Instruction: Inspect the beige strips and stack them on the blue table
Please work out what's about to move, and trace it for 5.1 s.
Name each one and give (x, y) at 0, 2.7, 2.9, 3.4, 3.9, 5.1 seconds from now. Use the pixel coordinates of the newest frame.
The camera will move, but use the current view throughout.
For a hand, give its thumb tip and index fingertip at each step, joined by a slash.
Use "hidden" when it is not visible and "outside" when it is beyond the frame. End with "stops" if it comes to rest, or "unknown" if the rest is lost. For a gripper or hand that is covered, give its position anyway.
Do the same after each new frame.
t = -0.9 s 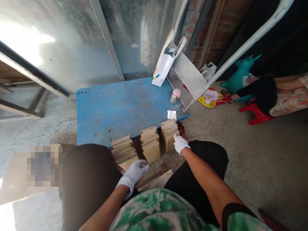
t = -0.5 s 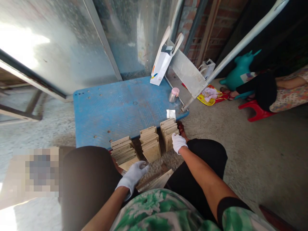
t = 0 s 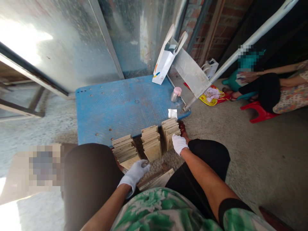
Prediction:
beige rectangular strip: hidden (156, 158) (153, 160) (141, 160) (135, 148) (155, 125)
left hand: (151, 166)/(148, 162) (150, 165)/(148, 155) (151, 167)/(148, 152) (146, 158)/(148, 158) (139, 152)/(141, 151) (152, 149)/(151, 143)
right hand: (176, 139)/(175, 135) (166, 152)/(167, 151) (159, 158)/(160, 156) (142, 145)/(144, 128) (141, 171)/(152, 139) (148, 131)/(161, 117)

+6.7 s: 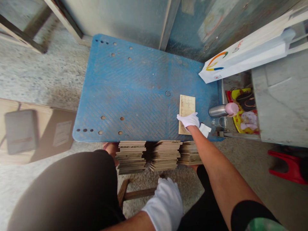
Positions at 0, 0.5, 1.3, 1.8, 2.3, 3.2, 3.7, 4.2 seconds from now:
beige rectangular strip: hidden hidden (197, 157) (197, 159) (215, 195) (192, 163) (193, 148) (200, 132)
left hand: (174, 197)/(177, 180) (173, 198)/(178, 184) (171, 201)/(170, 197) (170, 197)/(169, 195) (189, 206)/(189, 188) (195, 176)/(192, 173) (195, 165)/(191, 154) (194, 198)/(187, 173)
right hand: (177, 116)/(199, 112) (199, 129)/(219, 126) (185, 161)/(211, 158) (188, 162)/(211, 158) (212, 196)/(251, 179) (173, 190)/(206, 163) (181, 162)/(197, 143) (201, 132)/(195, 130)

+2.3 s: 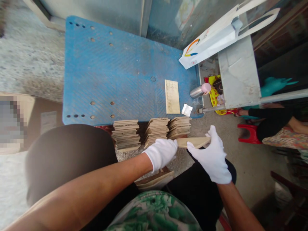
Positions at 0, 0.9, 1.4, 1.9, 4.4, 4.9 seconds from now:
beige rectangular strip: (192, 142) (175, 124) (175, 114) (179, 102) (157, 106) (173, 106)
left hand: (175, 153)/(175, 145) (176, 129)/(175, 131) (175, 120)/(173, 117) (176, 144)/(172, 134) (165, 105)/(161, 104) (171, 112)/(168, 110)
right hand: (190, 143)/(213, 127) (163, 146)/(185, 125) (167, 127)/(179, 114) (179, 101)/(176, 103) (149, 123)/(168, 104) (166, 105)/(171, 104)

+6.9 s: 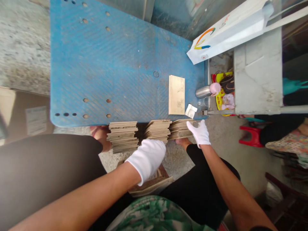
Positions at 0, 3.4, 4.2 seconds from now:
beige rectangular strip: hidden (186, 97) (177, 95)
left hand: (157, 151)/(158, 152) (177, 136)/(175, 130) (161, 145)/(161, 140)
right hand: (186, 126)/(203, 124) (177, 92)/(195, 88) (166, 92)/(187, 87)

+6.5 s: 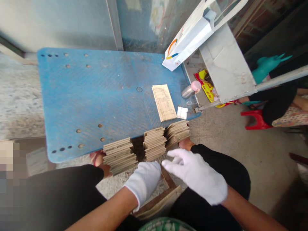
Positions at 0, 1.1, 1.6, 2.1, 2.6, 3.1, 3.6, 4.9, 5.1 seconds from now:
beige rectangular strip: hidden (181, 134) (189, 142) (200, 161) (169, 152) (160, 144) (168, 109) (163, 101) (163, 101)
left hand: (151, 170)/(153, 171) (151, 170)/(152, 171) (162, 167)/(162, 166) (183, 169)/(181, 151) (175, 152)/(174, 152) (167, 140)/(167, 142) (161, 154)/(158, 148) (149, 163)/(154, 159) (149, 163)/(153, 158)
right hand: (170, 159)/(172, 150) (173, 139)/(192, 129) (180, 140)/(200, 130) (195, 161)/(229, 131) (173, 155)/(194, 132) (156, 156)/(170, 131) (160, 114)/(173, 101) unknown

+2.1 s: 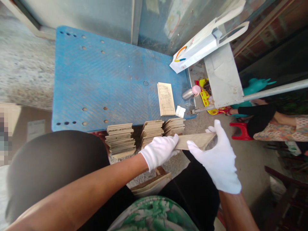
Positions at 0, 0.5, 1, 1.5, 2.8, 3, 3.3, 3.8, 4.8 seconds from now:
beige rectangular strip: (193, 142) (167, 136) (161, 129) (170, 104) (166, 97) stops
beige rectangular strip: hidden hidden hidden hidden hidden hidden (176, 130) (176, 130) (191, 139)
left hand: (177, 151)/(177, 138) (172, 137)/(171, 138) (167, 126)/(166, 130) (160, 139)/(156, 135) (148, 145)/(151, 144) (148, 144)/(151, 143) (153, 147)/(153, 149) (150, 149)/(151, 150) (176, 147)/(172, 147)
right hand: (190, 141)/(218, 122) (170, 140)/(190, 126) (155, 140)/(169, 122) (162, 107)/(175, 99) unknown

